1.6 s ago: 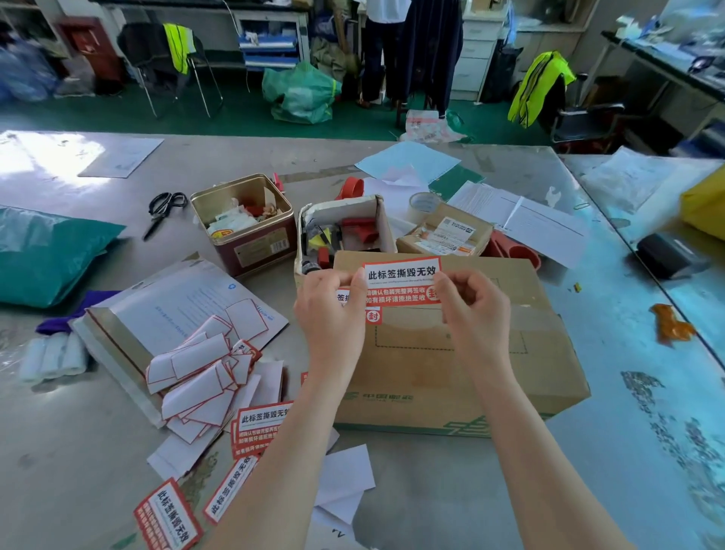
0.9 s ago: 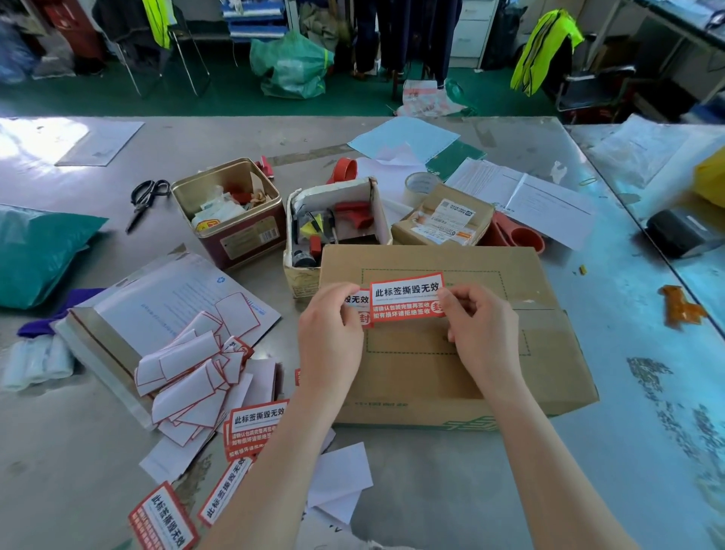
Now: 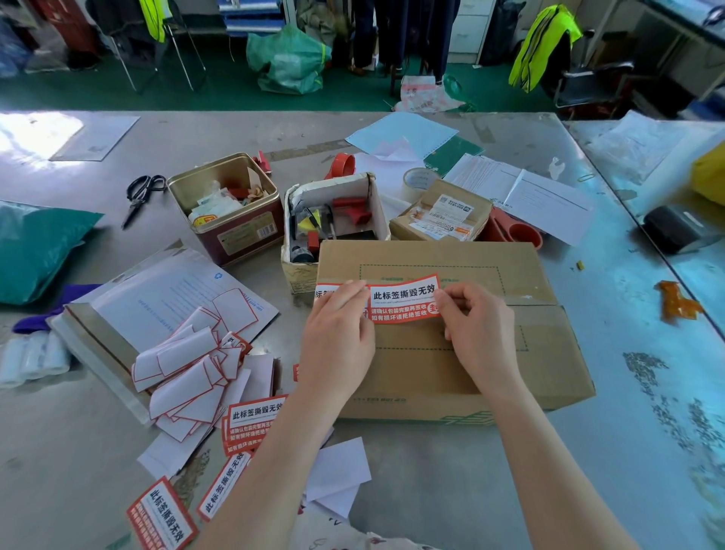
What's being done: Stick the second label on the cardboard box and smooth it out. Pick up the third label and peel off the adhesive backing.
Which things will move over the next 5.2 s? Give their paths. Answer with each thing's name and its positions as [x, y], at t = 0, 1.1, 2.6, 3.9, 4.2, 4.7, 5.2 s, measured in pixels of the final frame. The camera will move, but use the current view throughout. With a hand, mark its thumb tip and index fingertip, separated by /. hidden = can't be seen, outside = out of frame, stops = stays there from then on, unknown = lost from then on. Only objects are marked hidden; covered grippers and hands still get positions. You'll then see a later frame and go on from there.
red and white seal label: [256, 417] [256, 417] [256, 417] [256, 417] [253, 421] [253, 416] [229, 349]
left hand: [359, 314]/[364, 288] [363, 340]/[375, 319] [441, 343]/[444, 310] [207, 397]/[221, 386] [229, 419]/[229, 400] [224, 416]/[226, 396] [189, 339]/[202, 344]
right hand: [441, 287]/[436, 293] [437, 290]/[441, 293] [485, 301]/[476, 293] [254, 386]/[256, 383] [268, 405]/[279, 391] [265, 392]/[270, 393] [239, 324]/[245, 313]

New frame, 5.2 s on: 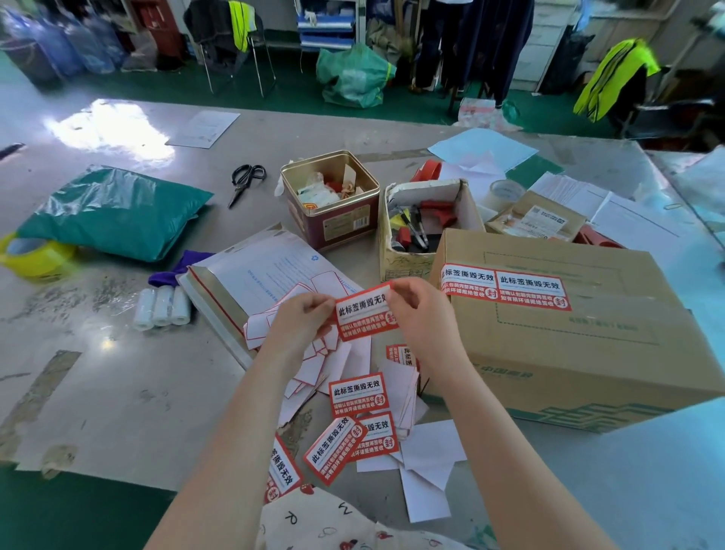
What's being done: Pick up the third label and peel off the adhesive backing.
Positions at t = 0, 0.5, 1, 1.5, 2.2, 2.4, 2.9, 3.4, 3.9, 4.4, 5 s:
red and white seal label: [367, 313] [478, 264] [562, 266] [573, 250] [574, 269] [572, 273] [574, 277] [585, 263] [581, 244] [581, 261] [574, 259]
white label backing paper: hidden hidden hidden hidden hidden hidden hidden hidden [589, 251] [562, 266] [529, 257]
left hand: [330, 300]/[339, 306] [427, 263]/[439, 269] [508, 274]/[521, 279] [538, 251]/[539, 254] [559, 243]/[568, 244] [556, 244]/[565, 245] [560, 252]/[567, 254] [585, 238]/[583, 253] [540, 248]/[540, 254] [510, 261]/[534, 264] [489, 247]/[505, 247]
right hand: [389, 289]/[388, 281] [509, 239]/[508, 222] [584, 238]/[588, 222] [592, 245]/[588, 232] [571, 255]/[565, 245] [568, 256]/[563, 248] [574, 252]/[562, 255] [583, 245]/[565, 251] [589, 241]/[571, 248] [591, 245]/[581, 249] [602, 237]/[566, 233]

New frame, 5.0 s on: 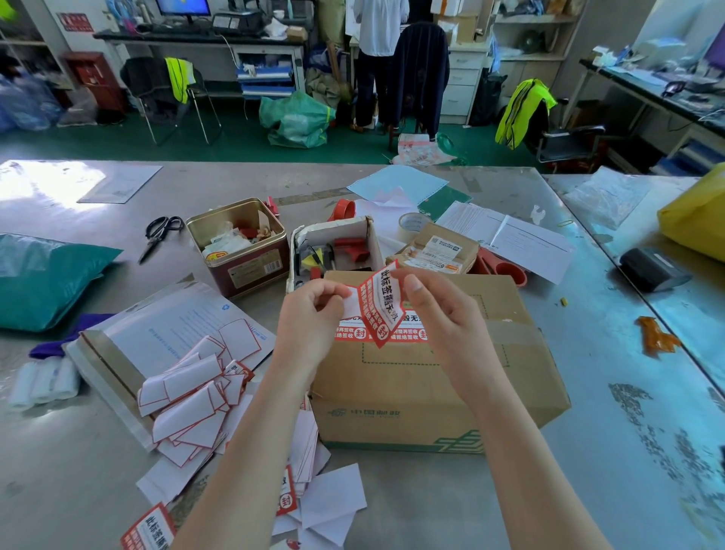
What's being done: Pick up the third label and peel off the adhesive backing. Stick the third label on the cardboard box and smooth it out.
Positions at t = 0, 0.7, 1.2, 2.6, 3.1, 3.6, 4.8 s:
red and white seal label: [383, 303] [340, 283] [237, 321] [183, 352] [186, 346] [235, 330] [459, 286]
white label backing paper: [352, 303] [299, 297] [237, 357] [203, 375] [188, 378] [172, 381] [172, 381]
left hand: [336, 292]/[352, 290] [254, 300]/[266, 285] [184, 372]/[200, 358] [175, 409]/[174, 397] [162, 320]/[164, 304] [214, 306]/[219, 300] [425, 260]/[430, 259]
right hand: [407, 279]/[387, 276] [359, 275]/[352, 255] [245, 312]/[250, 291] [186, 338]/[192, 327] [190, 331]/[192, 329] [234, 303]/[234, 304] [500, 270]/[478, 272]

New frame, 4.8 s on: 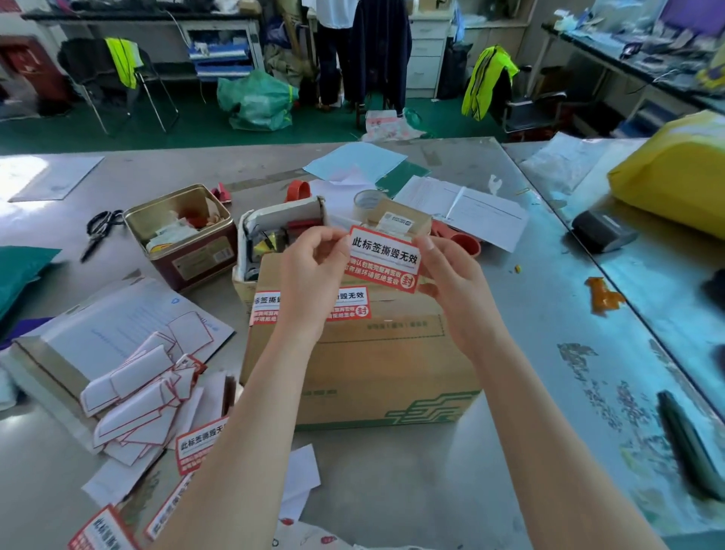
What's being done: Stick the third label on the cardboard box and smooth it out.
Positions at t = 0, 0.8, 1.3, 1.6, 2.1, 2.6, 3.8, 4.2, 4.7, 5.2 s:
red and white seal label: [383, 259] [382, 280] [406, 292] [399, 297] [399, 299] [400, 300] [407, 297] [411, 301] [398, 297] [391, 299]
left hand: [346, 234]/[351, 233] [334, 266]/[336, 273] [356, 299]/[363, 273] [353, 308]/[360, 282] [355, 309]/[360, 284] [362, 318]/[369, 309] [420, 333]/[402, 279] [431, 335]/[408, 279] [438, 347]/[436, 301] [392, 341]/[393, 307]
right hand: [420, 239]/[403, 243] [414, 264]/[412, 279] [436, 271]/[433, 288] [430, 275]/[427, 291] [427, 277]/[425, 292] [427, 278]/[426, 295] [431, 275]/[430, 290] [460, 269]/[447, 276] [474, 270]/[457, 277] [413, 298]/[407, 294]

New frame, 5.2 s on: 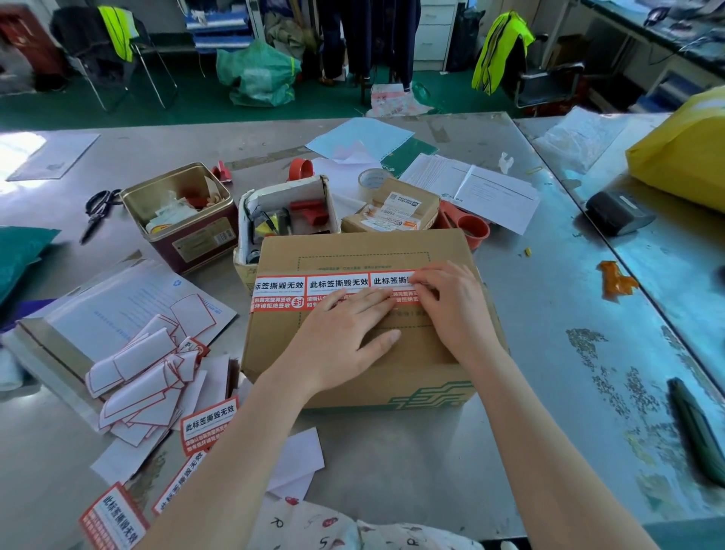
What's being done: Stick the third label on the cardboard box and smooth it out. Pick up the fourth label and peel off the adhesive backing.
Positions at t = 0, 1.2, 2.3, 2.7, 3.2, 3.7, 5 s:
red and white seal label: [397, 285] [363, 293] stops
red and white seal label: [210, 425] [210, 425] [197, 407] [154, 342] [235, 292] [331, 290] [323, 281]
left hand: [397, 329]/[398, 292] [155, 343]/[169, 332] [167, 409]/[173, 404] [130, 333]/[143, 333] [192, 291]/[202, 296] [291, 303]/[306, 310] [314, 275]/[331, 275]
right hand: [419, 283]/[412, 279] [186, 328]/[175, 321] [206, 391]/[215, 383] [156, 327]/[164, 318] [265, 265]/[265, 246] [359, 254]/[350, 241] [329, 277]/[321, 269]

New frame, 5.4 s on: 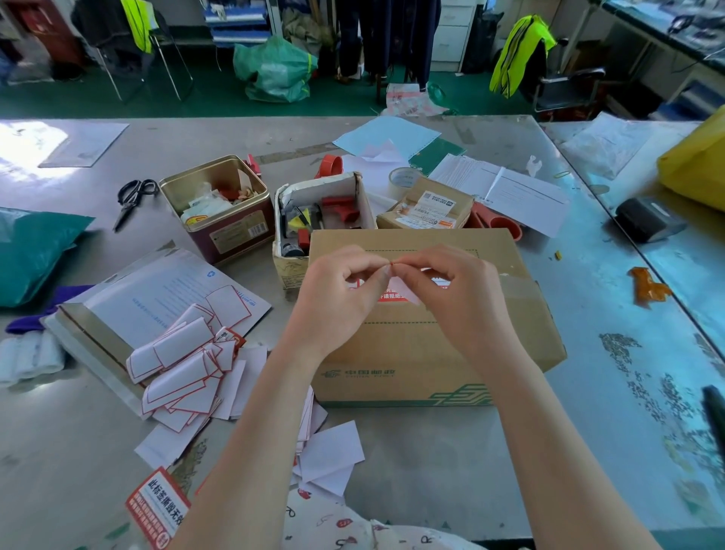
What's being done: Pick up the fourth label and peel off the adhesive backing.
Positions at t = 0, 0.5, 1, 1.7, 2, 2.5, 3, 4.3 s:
red and white seal label: [398, 286] [396, 265] [398, 274] [401, 272] [401, 276] [401, 282] [387, 266] [186, 303]
white label backing paper: hidden hidden [393, 257] [391, 263] [385, 267] [370, 275] [341, 273] [164, 338]
left hand: [388, 266]/[404, 264] [386, 258]/[404, 268] [395, 250]/[399, 257] [379, 255]/[390, 245] [364, 261]/[385, 256] [349, 262]/[367, 259] [310, 258]/[327, 254] [145, 356]/[155, 345]
right hand: [397, 265]/[389, 262] [405, 250]/[395, 259] [407, 254]/[394, 262] [415, 253]/[405, 257] [414, 250]/[404, 254] [423, 244]/[412, 253] [415, 238]/[399, 240] [201, 288]/[196, 278]

